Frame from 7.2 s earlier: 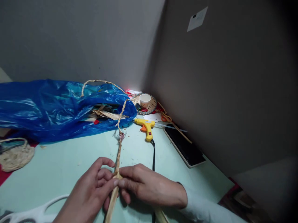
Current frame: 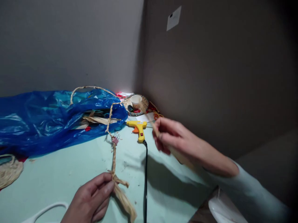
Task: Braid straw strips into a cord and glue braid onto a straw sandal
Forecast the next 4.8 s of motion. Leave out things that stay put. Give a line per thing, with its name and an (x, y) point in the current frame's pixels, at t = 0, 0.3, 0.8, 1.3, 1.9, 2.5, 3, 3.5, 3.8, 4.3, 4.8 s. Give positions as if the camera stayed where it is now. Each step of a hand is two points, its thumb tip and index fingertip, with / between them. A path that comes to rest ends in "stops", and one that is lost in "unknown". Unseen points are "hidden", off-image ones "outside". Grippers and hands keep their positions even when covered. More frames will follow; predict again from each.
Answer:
braided straw cord: (114, 161) (114, 160) (114, 159) (113, 161) (114, 161) (114, 162) (111, 163) (108, 164) (109, 162) (112, 164) (113, 165)
narrow straw strip: (179, 157) (131, 171) (124, 188) (126, 186) (121, 182) (120, 183) (121, 189) (91, 221) (98, 218) (103, 221) outside
left hand: (120, 178)/(118, 181) (119, 177)/(119, 179) (118, 178)/(119, 179) (117, 178)/(118, 181) (119, 178)/(119, 183) (120, 177)/(117, 190) (116, 181)/(118, 185) (117, 178)/(119, 173) (113, 180)/(115, 178) (110, 186)/(110, 182) (108, 187)/(106, 191)
right hand: (157, 132)/(156, 135) (137, 178)/(145, 204) (126, 190)/(141, 217) (129, 191)/(138, 214) (125, 184)/(130, 202) (127, 190)/(135, 203) unknown

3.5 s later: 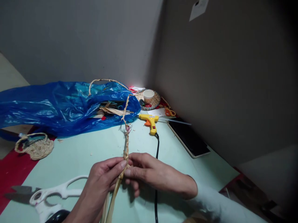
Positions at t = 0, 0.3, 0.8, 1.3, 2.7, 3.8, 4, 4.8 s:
narrow straw strip: (116, 191) (119, 191) (124, 194) (124, 196) (124, 189) hidden hidden hidden
left hand: (136, 161)/(135, 158) (131, 163)/(131, 162) (129, 168)/(127, 165) (127, 168)/(124, 172) (126, 167)/(126, 164) (136, 171)/(129, 181) (132, 173)/(132, 176) (131, 170)/(125, 162)
right hand: (122, 170)/(125, 175) (125, 167)/(127, 174) (132, 171)/(134, 178) (133, 172)/(134, 178) (131, 165)/(133, 169) (139, 178)/(138, 187) (133, 194)/(129, 201) (122, 177)/(124, 175)

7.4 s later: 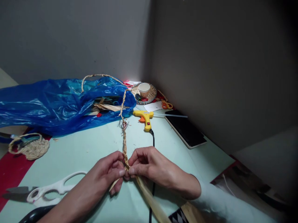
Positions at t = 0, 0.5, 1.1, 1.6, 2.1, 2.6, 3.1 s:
left hand: (130, 165)/(127, 172) (129, 163)/(127, 173) (131, 168)/(124, 177) (131, 165)/(127, 178) (125, 166)/(120, 165) (126, 167)/(124, 172) (130, 170)/(124, 175)
right hand: (124, 173)/(129, 170) (133, 168)/(127, 175) (137, 167)/(133, 173) (135, 167)/(134, 172) (126, 167)/(128, 173) (127, 170)/(129, 172) (132, 193)/(126, 195)

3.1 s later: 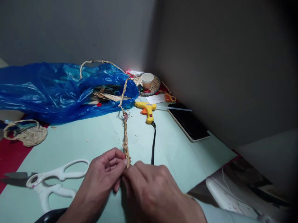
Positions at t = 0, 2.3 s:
left hand: (132, 160)/(126, 165) (121, 170)/(123, 162)
right hand: (134, 182)/(128, 183) (127, 161)/(127, 170)

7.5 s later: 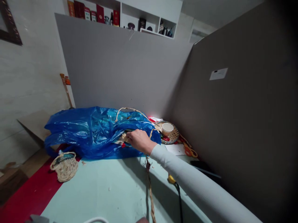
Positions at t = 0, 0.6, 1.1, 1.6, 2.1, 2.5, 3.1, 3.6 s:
braided straw cord: hidden hidden (151, 176) (152, 191) (153, 190) (152, 188) (152, 192) (153, 189)
wide straw husk: (123, 137) (124, 138) outside outside outside outside outside outside
right hand: (127, 142)/(128, 137) (126, 136)/(124, 138) outside/(149, 197) outside/(152, 221) outside outside outside outside

